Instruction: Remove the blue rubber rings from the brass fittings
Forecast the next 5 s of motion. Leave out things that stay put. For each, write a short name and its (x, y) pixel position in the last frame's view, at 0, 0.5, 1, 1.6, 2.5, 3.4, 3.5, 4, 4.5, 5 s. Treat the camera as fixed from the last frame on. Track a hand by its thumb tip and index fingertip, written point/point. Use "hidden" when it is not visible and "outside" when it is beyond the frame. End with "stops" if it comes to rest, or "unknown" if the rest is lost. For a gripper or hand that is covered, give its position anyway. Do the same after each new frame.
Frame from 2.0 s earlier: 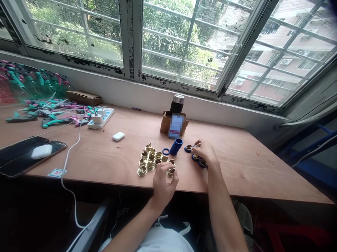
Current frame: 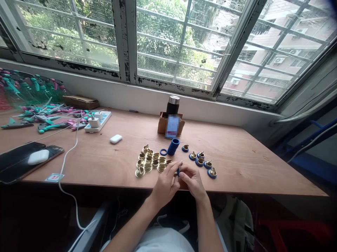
brass fitting: (177, 172) (178, 172) hidden hidden (176, 151) (177, 152) (177, 152) (176, 151) stops
blue rubber ring: (178, 172) (179, 171) hidden hidden (175, 151) stops
left hand: (177, 177)/(182, 162) (177, 177)/(184, 163) (188, 168)/(194, 163) (182, 169)/(187, 165) (176, 153)/(181, 149) (175, 156)/(183, 152) (175, 157)/(183, 150) (176, 155)/(182, 150) (176, 151)/(182, 146) (172, 153)/(180, 148)
right hand: (179, 173)/(178, 174) (179, 173)/(180, 176) (188, 164)/(185, 161) (182, 166)/(179, 167) (175, 159)/(175, 161) (177, 162)/(179, 164) (176, 161)/(179, 163) (176, 159)/(178, 163) (175, 157)/(175, 161) (173, 158)/(173, 164)

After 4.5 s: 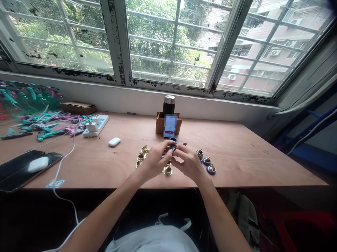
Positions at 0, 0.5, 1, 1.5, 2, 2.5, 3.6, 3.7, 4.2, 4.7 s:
brass fitting: (173, 148) (170, 149) (169, 150) (166, 153) (168, 154) (174, 153) (176, 162) (176, 163) (175, 164) (175, 166)
blue rubber ring: (173, 148) (171, 149) (170, 150) (165, 153) (167, 155) (169, 150) (161, 145) stops
left hand: (172, 150)/(178, 145) (169, 152)/(177, 146) (171, 153)/(172, 149) (169, 158)/(167, 156) (174, 163)/(174, 154) (174, 158)/(176, 150) (170, 145)/(169, 148) (169, 144)/(169, 148) (168, 144)/(169, 147) (164, 139)/(170, 143)
right hand: (172, 156)/(172, 160) (171, 157)/(171, 163) (169, 159)/(169, 163) (165, 163)/(168, 169) (169, 161)/(174, 167) (174, 159)/(178, 162) (178, 166)/(174, 163) (179, 168)/(174, 164) stops

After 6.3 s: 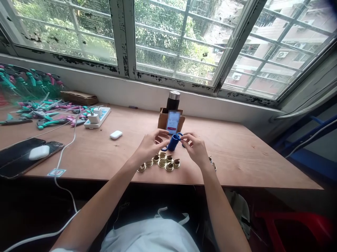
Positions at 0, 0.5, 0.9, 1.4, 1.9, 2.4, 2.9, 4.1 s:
brass fitting: hidden hidden hidden (193, 150) (193, 146) (177, 145) (173, 140) (172, 145)
blue rubber ring: hidden hidden hidden (192, 153) (192, 147) (178, 146) (172, 140) (173, 144)
left hand: (172, 141)/(171, 134) (169, 137)/(168, 132) (169, 137)/(167, 131) (170, 137)/(169, 134) (170, 137)/(169, 138) (181, 146)/(179, 152) (176, 143)/(180, 141) (173, 146)/(177, 146)
right hand: (182, 140)/(180, 140) (179, 139)/(176, 138) (185, 138)/(183, 135) (192, 151)/(193, 149) (193, 146)/(194, 146) (177, 151)/(173, 141) (176, 147)/(174, 142) (171, 151)/(170, 152)

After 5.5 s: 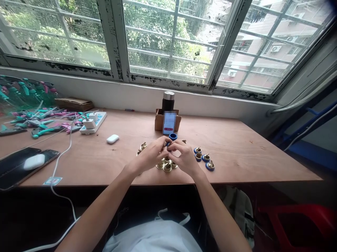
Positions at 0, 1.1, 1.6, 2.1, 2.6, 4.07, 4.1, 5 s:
left hand: (168, 149)/(174, 144) (167, 145)/(173, 143) (168, 146)/(176, 145) (169, 150)/(174, 150) (169, 151)/(173, 143) (169, 144)/(173, 143) (169, 145)/(173, 143) (168, 152)/(172, 147)
right hand: (168, 151)/(168, 154) (166, 150)/(165, 152) (167, 153)/(167, 153) (168, 152)/(169, 154) (169, 152)/(167, 149) (166, 150)/(166, 147) (166, 150)/(167, 147) (167, 155)/(169, 155)

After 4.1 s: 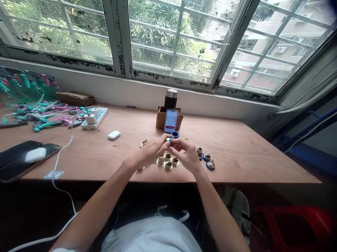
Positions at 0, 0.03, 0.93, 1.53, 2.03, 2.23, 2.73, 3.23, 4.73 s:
left hand: (171, 142)/(176, 141) (171, 142)/(176, 141) (170, 149)/(174, 145) (170, 152)/(175, 146) (169, 151)/(177, 145) (169, 151)/(176, 147) (169, 150)/(177, 144) (172, 151)/(179, 140) (170, 154)/(179, 145)
right hand: (168, 148)/(168, 144) (168, 148)/(169, 144) (169, 153)/(171, 153) stops

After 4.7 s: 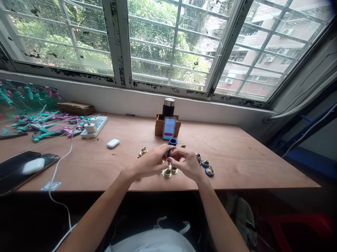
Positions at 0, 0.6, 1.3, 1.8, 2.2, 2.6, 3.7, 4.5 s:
left hand: (169, 162)/(178, 152) (171, 156)/(179, 152) (170, 156)/(175, 152) (168, 155)/(177, 148) (169, 155)/(178, 143) (172, 153)/(176, 144) (169, 155)/(177, 148) (167, 155)/(176, 146)
right hand: (168, 159)/(169, 161) (169, 163)/(169, 164) (167, 159)/(166, 161) (169, 152)/(167, 157) (169, 155)/(170, 157) (167, 159)/(167, 158) (168, 154)/(169, 155) (171, 151)/(170, 154)

